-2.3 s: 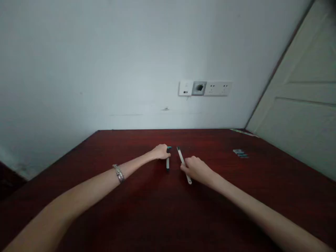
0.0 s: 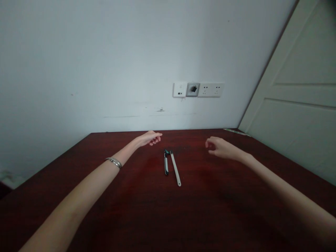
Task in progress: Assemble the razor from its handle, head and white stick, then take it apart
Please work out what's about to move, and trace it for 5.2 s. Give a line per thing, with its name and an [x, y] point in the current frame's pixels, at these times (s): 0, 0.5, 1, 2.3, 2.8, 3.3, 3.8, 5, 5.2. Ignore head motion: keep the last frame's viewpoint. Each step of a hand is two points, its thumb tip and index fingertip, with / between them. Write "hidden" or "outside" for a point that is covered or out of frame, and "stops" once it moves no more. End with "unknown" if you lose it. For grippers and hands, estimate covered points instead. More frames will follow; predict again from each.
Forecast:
clear pack of razor cartridges: [233, 153] [234, 153] hidden [181, 153] stops
left hand: [163, 136]/[159, 142] [148, 137]/[149, 140] [147, 138]/[149, 142] [148, 139]/[149, 142] [148, 138]/[149, 142] [149, 139]/[150, 143] [149, 138]/[150, 143] [160, 147]/[157, 151] [167, 153]/[162, 158]
right hand: [211, 151]/[207, 149] [244, 159]/[227, 147] unknown

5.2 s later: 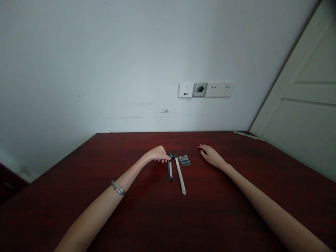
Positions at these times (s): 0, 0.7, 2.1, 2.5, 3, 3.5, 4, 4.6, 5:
grey and black razor handle: [170, 169] [171, 169] [170, 148] [171, 148] [171, 147] [171, 147] [172, 147] [175, 148] [173, 154]
black and green razor head: [171, 155] [171, 155] [169, 134] [173, 133] [172, 132] [171, 132] [169, 132] [172, 133] [168, 140]
left hand: [171, 158]/[166, 163] [173, 164]/[167, 167] [172, 143]/[167, 149] [173, 142]/[173, 147] [173, 141]/[174, 145] [172, 142]/[174, 146] [172, 142]/[176, 145] [169, 143]/[173, 147] [157, 137]/[161, 143]
right hand: [201, 151]/[198, 147] [201, 151]/[198, 147] [177, 149]/[172, 151] [173, 149]/[169, 150] [187, 160]/[180, 152] [187, 165]/[179, 154] [177, 152]/[173, 151] [173, 149]/[170, 150] [170, 154]/[168, 151]

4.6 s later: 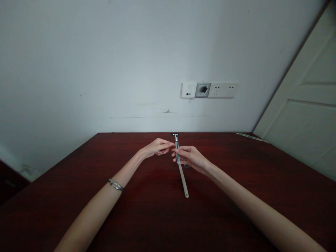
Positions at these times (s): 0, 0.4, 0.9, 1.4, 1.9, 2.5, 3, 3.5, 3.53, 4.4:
grey and black razor handle: [177, 149] [175, 155] [168, 164] [173, 164] [170, 164] stops
black and green razor head: [175, 134] [170, 141] [164, 153] [165, 152] [164, 155] stops
left hand: [172, 144]/[175, 148] [159, 138]/[163, 144] [156, 139]/[159, 144] [157, 140]/[160, 144] [156, 139]/[159, 144] [154, 139]/[157, 144] stops
right hand: [176, 150]/[173, 152] [173, 155]/[171, 152] [166, 154]/[163, 158] [169, 152]/[167, 158] [166, 152]/[165, 158] [166, 154]/[167, 159] stops

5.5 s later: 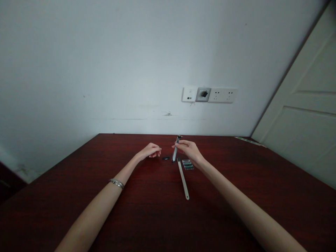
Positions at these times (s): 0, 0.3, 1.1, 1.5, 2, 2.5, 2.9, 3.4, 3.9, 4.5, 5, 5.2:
grey and black razor handle: [176, 149] [175, 148] [170, 143] [170, 144] [170, 142] [170, 135] [174, 141] [176, 145] [175, 145] [175, 144] [174, 143] [173, 142]
white stick-like toothbrush: [183, 179] [183, 179] [183, 179] [185, 180] [191, 174] [208, 126] [207, 128] [198, 131] stops
left hand: [162, 149]/[160, 154] [172, 156]/[174, 158] [174, 146]/[174, 150] [174, 147]/[173, 151] [174, 145]/[174, 150] [174, 138]/[173, 135] [177, 147]/[175, 146] [177, 147]/[179, 147] [176, 146]/[177, 146] stops
right hand: [175, 144]/[175, 144] [174, 144]/[176, 143] [182, 161]/[187, 164] [178, 175]/[185, 179] [182, 170]/[187, 173] [202, 124]/[198, 126] [203, 127]/[210, 140] [192, 138]/[186, 135] [193, 139]/[188, 138] [192, 140]/[187, 140] [193, 139]/[189, 138] [195, 137]/[191, 137]

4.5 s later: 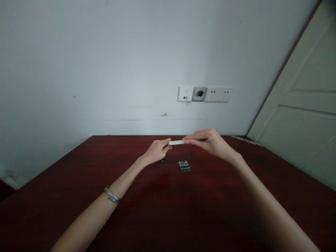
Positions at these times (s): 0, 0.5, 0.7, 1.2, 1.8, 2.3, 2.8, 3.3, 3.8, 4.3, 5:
right hand: [187, 143]/[183, 142] [188, 141]/[184, 141] [190, 140]/[186, 139] [183, 142]/[187, 143] [185, 142]/[189, 143] [189, 138]/[193, 139] [188, 137]/[191, 139] [183, 139]/[187, 140] [185, 138]/[188, 140] [189, 137]/[193, 140] [185, 140]/[190, 142]

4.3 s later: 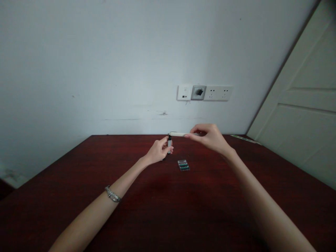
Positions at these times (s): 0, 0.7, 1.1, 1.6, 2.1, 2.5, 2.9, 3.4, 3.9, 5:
grey and black razor handle: [170, 143] [171, 145] [170, 144] [171, 145] [171, 145] [170, 143] [173, 140] [168, 135] [172, 140] [171, 140]
white stick-like toothbrush: [187, 134] [182, 139] [197, 132] [187, 138] [198, 132] [197, 129] [194, 127] [190, 136] [190, 154] [187, 156]
left hand: [174, 147]/[172, 147] [173, 148]/[173, 148] [173, 148]/[172, 147] [173, 150]/[172, 150] [173, 151]/[171, 151] [174, 142]/[173, 146] [176, 136]/[178, 141] [172, 136]/[170, 143] [174, 141]/[173, 149] [173, 142]/[172, 149]
right hand: [187, 136]/[191, 138] [183, 139]/[188, 140] [196, 132]/[201, 135] [188, 137]/[190, 143] [197, 130]/[205, 139] [197, 126]/[208, 138] [195, 127]/[190, 128] [191, 135]/[185, 129] [186, 144]/[183, 151] [182, 148]/[183, 157]

